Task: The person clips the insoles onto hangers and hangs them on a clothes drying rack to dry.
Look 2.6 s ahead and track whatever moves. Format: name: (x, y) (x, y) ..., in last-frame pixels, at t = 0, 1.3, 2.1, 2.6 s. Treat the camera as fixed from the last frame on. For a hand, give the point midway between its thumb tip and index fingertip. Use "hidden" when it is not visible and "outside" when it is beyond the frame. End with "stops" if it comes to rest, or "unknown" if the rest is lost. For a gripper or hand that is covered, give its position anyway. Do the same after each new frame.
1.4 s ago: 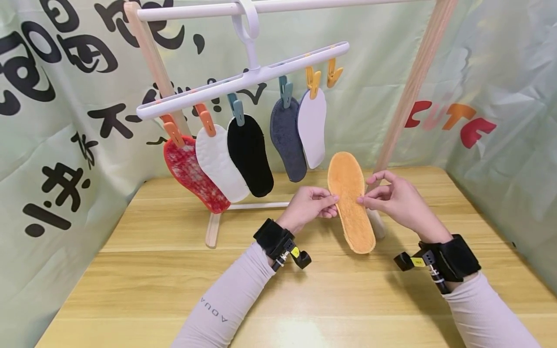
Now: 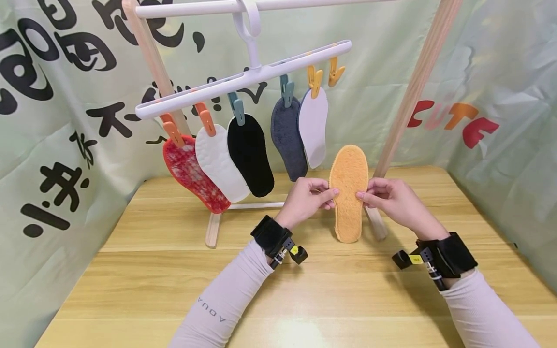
orange insole: (349, 192) (339, 167) (340, 157) (340, 155)
left hand: (344, 195) (334, 172) (334, 162) (334, 160)
right hand: (366, 199) (353, 121) (349, 75) (342, 69)

